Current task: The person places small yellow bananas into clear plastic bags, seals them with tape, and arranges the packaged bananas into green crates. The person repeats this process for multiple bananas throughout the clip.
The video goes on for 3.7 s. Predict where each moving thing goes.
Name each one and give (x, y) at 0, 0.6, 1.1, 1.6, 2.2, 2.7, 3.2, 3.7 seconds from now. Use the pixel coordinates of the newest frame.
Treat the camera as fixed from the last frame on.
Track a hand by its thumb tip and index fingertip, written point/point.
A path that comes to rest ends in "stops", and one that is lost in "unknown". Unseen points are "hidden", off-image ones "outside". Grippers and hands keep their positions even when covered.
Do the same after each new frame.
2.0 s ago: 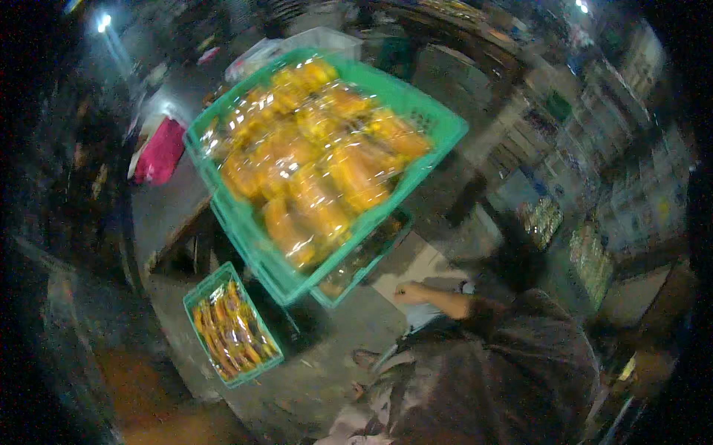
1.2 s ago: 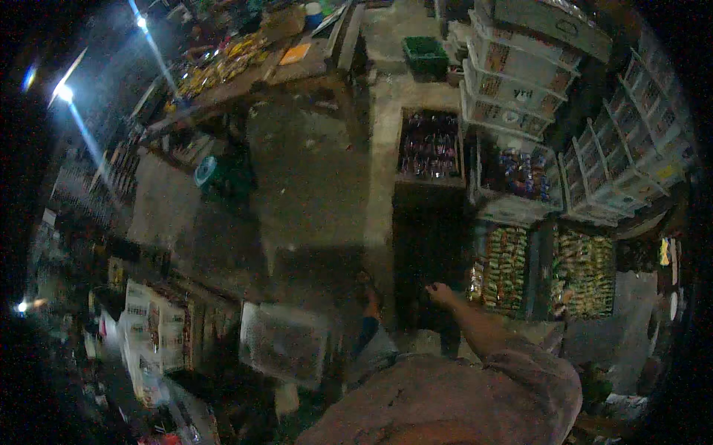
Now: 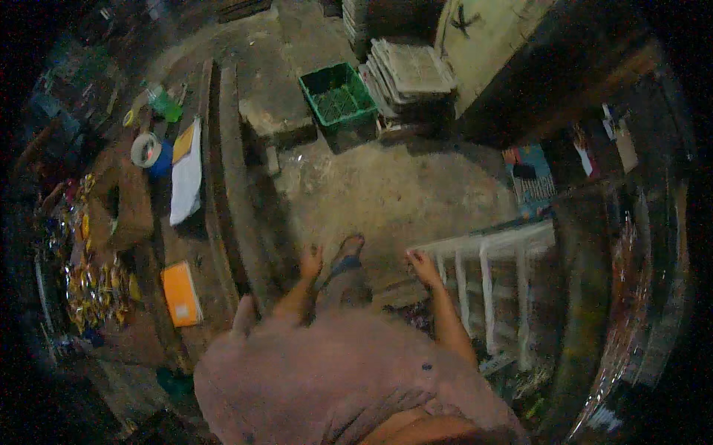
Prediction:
left hand: (321, 247)/(313, 247) (308, 204)/(310, 211) (285, 102)/(285, 113) (289, 64)/(291, 69) (313, 80)/(313, 84) (326, 88)/(327, 88) (331, 84)/(336, 84) (333, 85)/(334, 90)
right hand: (406, 255)/(404, 257) (422, 197)/(423, 208) (373, 101)/(375, 110) (334, 84)/(336, 89) (333, 93)/(339, 100) (329, 96)/(333, 101) (336, 98)/(343, 104) (336, 98)/(343, 105)

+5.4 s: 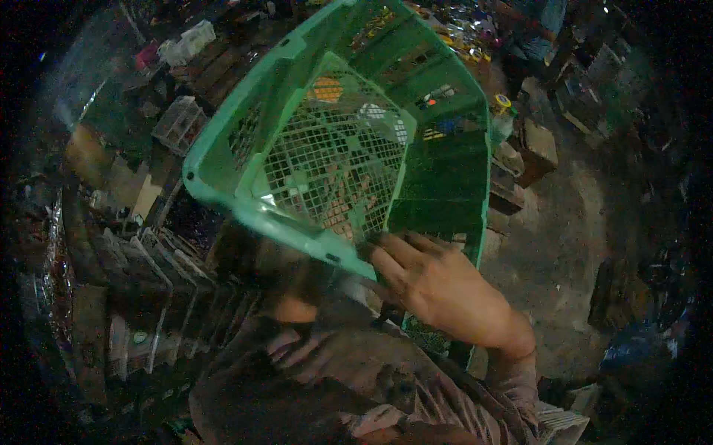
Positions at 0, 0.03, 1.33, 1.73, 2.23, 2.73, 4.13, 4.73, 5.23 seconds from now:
green plastic crate: (345, 145) (336, 140) (304, 68) (306, 74) (313, 76) (321, 73) stops
bagged bananas with label: hidden hidden hidden hidden hidden (370, 19) (409, 52) (404, 36) (383, 34)
bagged bananas with label: hidden hidden hidden hidden hidden hidden hidden (352, 27) (327, 40)
left hand: (323, 212)/(344, 207) (322, 203)/(342, 197) (246, 112)/(254, 106) (234, 107)/(256, 97) (235, 108)/(248, 114) (293, 59)/(300, 62) (404, 59)/(416, 61) (397, 40)/(416, 38) (327, 46)/(343, 46)
right hand: (387, 288)/(388, 262) (376, 265)/(379, 239) (280, 76)/(293, 81) (278, 71)/(295, 75) (280, 75)/(291, 76) (318, 44)/(325, 45) (432, 70)/(446, 75) (345, 37)/(361, 38) (360, 50)/(374, 47)

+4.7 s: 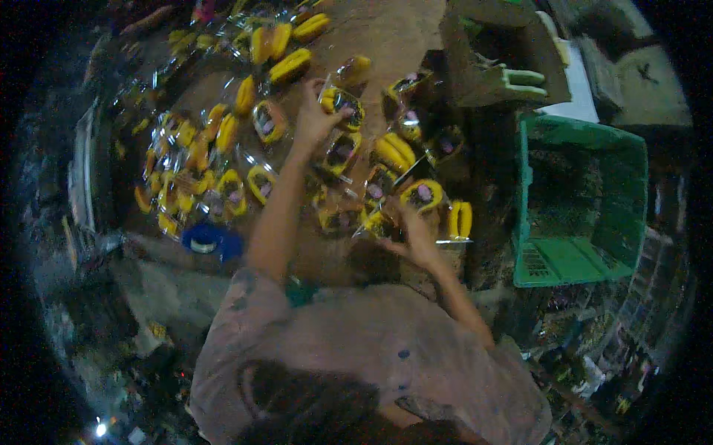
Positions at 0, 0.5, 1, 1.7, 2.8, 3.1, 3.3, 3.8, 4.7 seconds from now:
bagged bananas with label: (342, 106) (348, 145) stops
bunch of bagged bananas: (341, 151) (341, 151) (314, 166) (342, 257) (357, 260) (385, 255) (406, 233) (364, 260) (353, 212)
bunch of bagged bananas: hidden hidden (433, 265) (454, 250) (423, 260) (425, 267) (455, 239) (422, 188) (416, 254)
bagged bananas with label: (375, 222) (376, 268) (380, 267) (380, 267) hidden hidden hidden hidden hidden
left hand: (354, 119)/(318, 88) (375, 265)/(356, 236) (317, 175)/(297, 154) (347, 271)/(337, 245) (352, 274)/(353, 241) (375, 276)/(379, 234) (403, 256)/(399, 235) (375, 280)/(362, 248) (342, 209)/(360, 205)
right hand: (384, 230)/(390, 192) (409, 188)/(409, 158) (443, 232)/(465, 214) (443, 253)/(451, 237) (422, 274)/(439, 241) (423, 276)/(442, 249) (445, 258)/(459, 223) (426, 210)/(420, 180) (410, 275)/(416, 247)

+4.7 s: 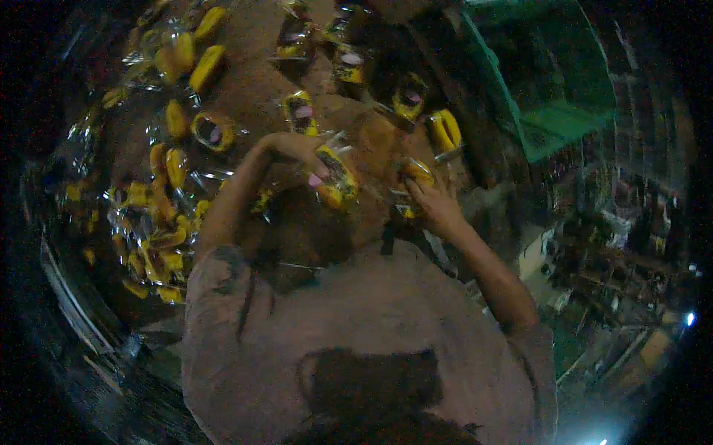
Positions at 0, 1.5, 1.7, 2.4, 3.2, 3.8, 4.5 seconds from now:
bunch of bagged bananas: (333, 178) (503, 52) (494, 52) (493, 52) (494, 48) (479, 47) (498, 47)
bunch of bagged bananas: (412, 187) (574, 102) (520, 95) (506, 97) (505, 93) (509, 106) (504, 103)
left hand: (322, 180)/(335, 168) (497, 81)/(483, 51) (488, 79)/(473, 53) (488, 75)/(475, 52) (489, 74)/(478, 50) (470, 60)/(468, 52) (518, 118)/(518, 103)
right hand: (417, 210)/(409, 180) (590, 133)/(574, 92) (545, 120)/(519, 97) (528, 116)/(499, 93) (517, 110)/(499, 91) (514, 104)/(498, 89) (517, 75)/(502, 96)

